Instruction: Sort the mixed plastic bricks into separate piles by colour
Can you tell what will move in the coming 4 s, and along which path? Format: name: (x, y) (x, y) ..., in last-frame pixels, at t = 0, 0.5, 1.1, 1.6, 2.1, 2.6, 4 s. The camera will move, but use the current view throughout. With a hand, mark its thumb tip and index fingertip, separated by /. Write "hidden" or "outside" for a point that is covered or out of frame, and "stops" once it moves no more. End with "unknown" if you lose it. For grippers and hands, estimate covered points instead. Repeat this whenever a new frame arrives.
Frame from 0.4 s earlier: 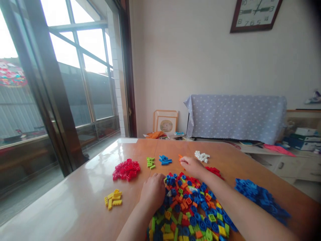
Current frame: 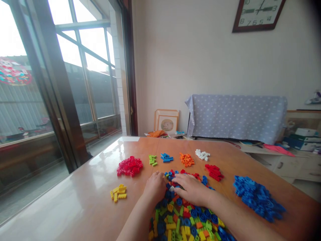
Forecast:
small blue brick: hidden hidden (196, 188) (208, 187) (267, 198) (262, 199) hidden
left hand: (164, 178)/(166, 178) (175, 177)/(174, 182) (181, 183)/(182, 179) (181, 183)/(182, 179) (181, 183)/(181, 180) stops
right hand: (175, 190)/(171, 181) (200, 198)/(193, 196) (201, 198)/(195, 187) (212, 195)/(209, 189) (264, 199)/(265, 196) (264, 204)/(263, 199) (209, 205)/(206, 202)

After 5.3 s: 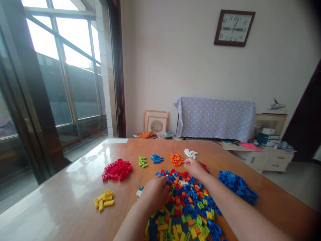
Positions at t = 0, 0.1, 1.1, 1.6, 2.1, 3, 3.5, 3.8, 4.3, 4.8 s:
left hand: (168, 186)/(171, 184) (168, 186)/(170, 184) (167, 188)/(166, 189) (164, 183)/(167, 186) (180, 208)/(174, 184) (165, 182)/(167, 181) (167, 189)/(168, 189) (163, 188)/(164, 188) stops

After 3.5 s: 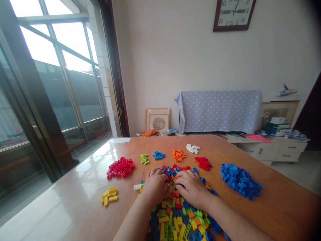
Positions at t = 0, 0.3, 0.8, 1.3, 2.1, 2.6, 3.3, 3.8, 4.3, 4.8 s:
right hand: (178, 186)/(176, 187) (182, 186)/(178, 187) (177, 183)/(175, 185) (175, 179)/(172, 179) (173, 179)/(170, 177) (173, 178)/(170, 179) (172, 179)/(171, 180) (173, 178)/(173, 180) (177, 182)/(176, 184) (183, 183)/(180, 185)

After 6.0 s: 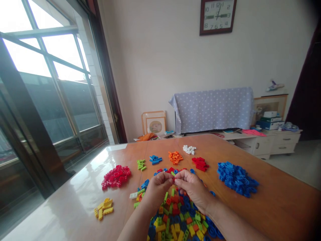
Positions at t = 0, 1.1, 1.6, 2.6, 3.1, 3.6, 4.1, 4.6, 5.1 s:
small red brick: (174, 179) (175, 177) (175, 177) (202, 167) (203, 165) (199, 168) (199, 167) hidden hidden
left hand: (176, 180)/(174, 181) (174, 180)/(176, 179) (174, 179)/(176, 179) (163, 171)/(162, 171) (159, 170)/(158, 170) (158, 170)/(157, 170) (157, 171)/(157, 171) (157, 170)/(157, 172) (164, 180)/(166, 185)
right hand: (176, 180)/(177, 181) (177, 178)/(177, 178) (175, 178)/(176, 180) (201, 167)/(203, 168) (203, 167)/(202, 164) (202, 170)/(200, 168) (203, 169)/(201, 167) (198, 178)/(196, 178) (196, 188)/(194, 188)

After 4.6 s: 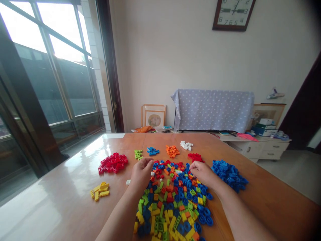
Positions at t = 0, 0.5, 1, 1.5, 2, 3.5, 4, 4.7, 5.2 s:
small blue brick: hidden hidden (184, 178) (188, 172) hidden (237, 185) hidden hidden hidden
small blue brick: hidden hidden hidden hidden hidden hidden hidden (182, 180) (202, 174)
left hand: (156, 160)/(155, 162) (162, 170)/(163, 174) (170, 177)/(171, 181) (172, 177)/(172, 182) (172, 176)/(172, 181) (170, 177)/(170, 180) (172, 181)/(171, 183) (173, 186)/(175, 184) (173, 184)/(175, 182)
right hand: (193, 171)/(191, 171) (190, 181)/(189, 180) (188, 183)/(187, 180) (191, 178)/(188, 175) unknown

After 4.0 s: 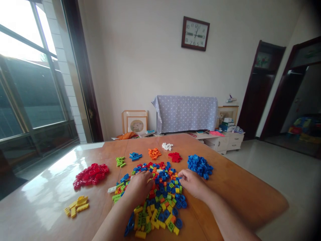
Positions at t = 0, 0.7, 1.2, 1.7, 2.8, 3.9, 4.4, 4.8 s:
small blue brick: hidden (163, 177) (178, 169) (198, 173) hidden hidden hidden hidden
left hand: (153, 180)/(152, 182) (154, 184)/(156, 182) (154, 182)/(156, 181) (154, 181)/(156, 180) (154, 183)/(157, 182) (156, 183)/(157, 180) (159, 180)/(163, 172) (159, 177)/(162, 173)
right hand: (181, 180)/(178, 178) (164, 180)/(164, 179) (180, 170)/(179, 169) (200, 175)/(198, 177) (177, 178)/(175, 177) (168, 173)/(167, 174) (161, 174)/(160, 175) (164, 170)/(164, 171)

